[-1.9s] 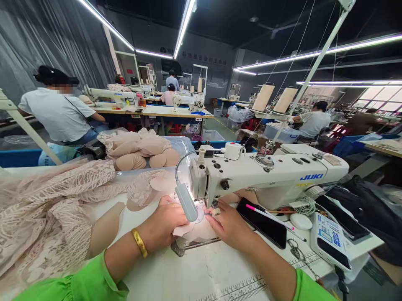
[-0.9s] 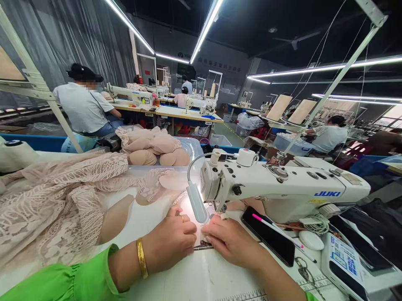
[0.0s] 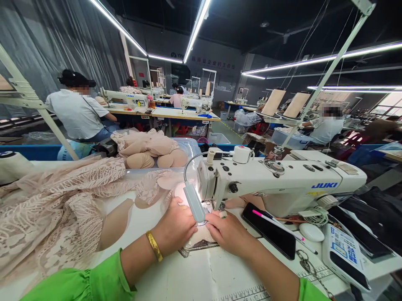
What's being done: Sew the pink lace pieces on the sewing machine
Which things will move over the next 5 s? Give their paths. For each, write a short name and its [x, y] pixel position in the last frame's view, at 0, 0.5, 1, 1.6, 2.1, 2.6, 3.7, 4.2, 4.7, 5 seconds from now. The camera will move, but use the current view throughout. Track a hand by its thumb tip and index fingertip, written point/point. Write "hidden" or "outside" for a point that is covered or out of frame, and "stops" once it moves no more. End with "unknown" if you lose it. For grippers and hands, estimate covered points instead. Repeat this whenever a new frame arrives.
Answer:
pink lace piece with bra cup: [177, 191] [177, 205] [182, 220] [173, 208] [174, 207] [172, 206] hidden hidden hidden hidden
sheer pink lace piece: hidden hidden hidden hidden hidden hidden hidden [43, 198] [62, 217] [83, 238]
red-handled thread snips: hidden hidden hidden hidden hidden hidden [252, 281] [252, 281] [248, 269] [231, 272]
left hand: [195, 226]/[196, 227] [162, 204]/[163, 210] [167, 245]/[171, 245] [184, 234]/[189, 243] [185, 239]/[195, 242] [186, 232]/[199, 232] unknown
right hand: [211, 223]/[208, 229] [212, 224]/[210, 229] [206, 236]/[202, 241] [209, 226]/[205, 228] [210, 227]/[203, 230] [209, 227]/[201, 225] unknown

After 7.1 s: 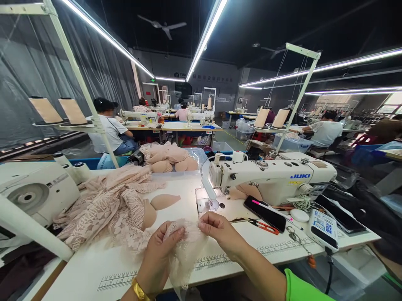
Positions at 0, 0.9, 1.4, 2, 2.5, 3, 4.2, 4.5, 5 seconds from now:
sheer pink lace piece: [185, 247] [195, 245] [198, 249] [200, 205] [188, 207] [187, 205] [189, 204] [191, 201] [191, 199]
beige leaf-shaped cup panel: [149, 215] [145, 210] [193, 227] [199, 204] [205, 214] [210, 214] stops
right hand: [199, 224]/[204, 230] [204, 217]/[207, 226] [211, 208]/[206, 220] [213, 208]/[206, 211] [215, 214]/[210, 219] [220, 215]/[215, 219] [220, 214]/[215, 216] [221, 212]/[216, 212] [221, 211]/[218, 213]

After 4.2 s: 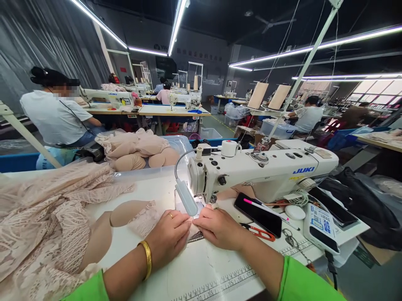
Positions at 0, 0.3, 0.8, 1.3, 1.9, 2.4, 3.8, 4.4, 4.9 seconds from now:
sheer pink lace piece: [160, 217] [165, 212] [164, 209] [161, 210] [159, 280] [164, 288] [171, 299] outside [190, 258]
beige leaf-shaped cup panel: [192, 227] [193, 226] [193, 225] [187, 216] [174, 282] [180, 285] outside [202, 287] [194, 233]
left hand: [187, 228]/[195, 226] [188, 221]/[195, 221] [188, 217]/[193, 219] [173, 218]/[184, 218] [153, 265]/[154, 253] [152, 265]/[152, 262] [163, 276]/[173, 263] outside [180, 258]/[177, 261]
right hand: [203, 226]/[196, 228] [205, 221]/[198, 222] [205, 220]/[201, 222] [199, 223]/[194, 221] outside/[187, 268] outside/[203, 266] [206, 287]/[206, 257] [206, 274]/[195, 245] [206, 220]/[200, 228]

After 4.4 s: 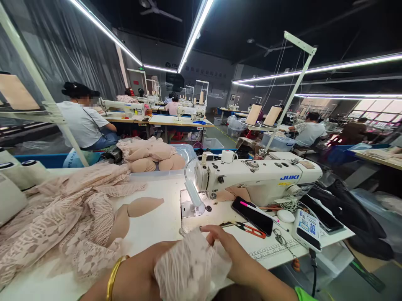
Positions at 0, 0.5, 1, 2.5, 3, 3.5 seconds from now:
sheer pink lace piece: [190, 268] [194, 244] [193, 241] [196, 234] [201, 223] [201, 213]
beige leaf-shaped cup panel: [204, 255] [197, 225] [196, 223] [196, 216] [196, 210] [188, 198]
left hand: outside/[198, 283] [186, 244]/[183, 245] [187, 241]/[182, 242] unknown
right hand: [207, 253]/[199, 230] [207, 216]/[202, 222] [209, 212]/[203, 217] [211, 230]/[202, 235] [213, 220]/[207, 223] [213, 209]/[207, 208]

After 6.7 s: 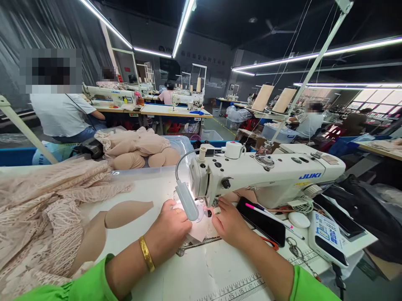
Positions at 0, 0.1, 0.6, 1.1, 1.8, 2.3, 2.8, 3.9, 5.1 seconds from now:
sheer pink lace piece: [197, 222] [197, 223] [195, 220] [186, 210] [182, 200] [184, 204] [180, 198] stops
sheer pink lace piece: hidden hidden hidden hidden hidden [10, 284] outside outside outside
beige leaf-shaped cup panel: [197, 222] [197, 223] [197, 224] [186, 210] [182, 200] [184, 204] [180, 198] stops
beige leaf-shaped cup panel: [127, 213] [127, 213] [127, 213] [127, 213] [127, 213] [127, 213] [127, 213] [127, 213] [178, 278]
left hand: [179, 226]/[184, 234] [179, 227]/[183, 236] [184, 231]/[189, 238] [187, 232]/[188, 242] [180, 222]/[184, 226] outside/[99, 297] outside outside/[148, 284] outside/[196, 258]
right hand: [216, 214]/[207, 215] [216, 214]/[208, 216] [215, 225]/[207, 229] [213, 229]/[204, 233] [209, 225]/[199, 225] [206, 230]/[197, 232] outside [180, 256]/[188, 259] outside

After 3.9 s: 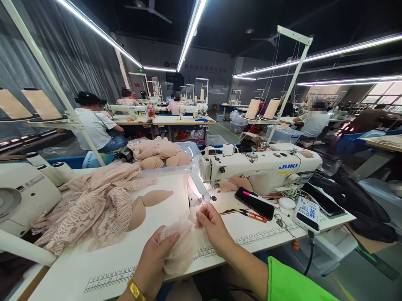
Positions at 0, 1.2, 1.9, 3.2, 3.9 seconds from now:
sheer pink lace piece: [181, 245] [190, 256] [187, 204] [189, 205] [190, 203]
beige leaf-shaped cup panel: [156, 197] [194, 235] [195, 209] [200, 215] [202, 213]
left hand: [180, 230]/[178, 229] [196, 258]/[205, 216] [187, 216]/[193, 221] [197, 205]/[197, 213] [200, 204]/[204, 205]
right hand: [196, 210]/[201, 217] [200, 241]/[191, 235] [201, 213]/[199, 221] [209, 206]/[207, 211] [210, 205]/[209, 209]

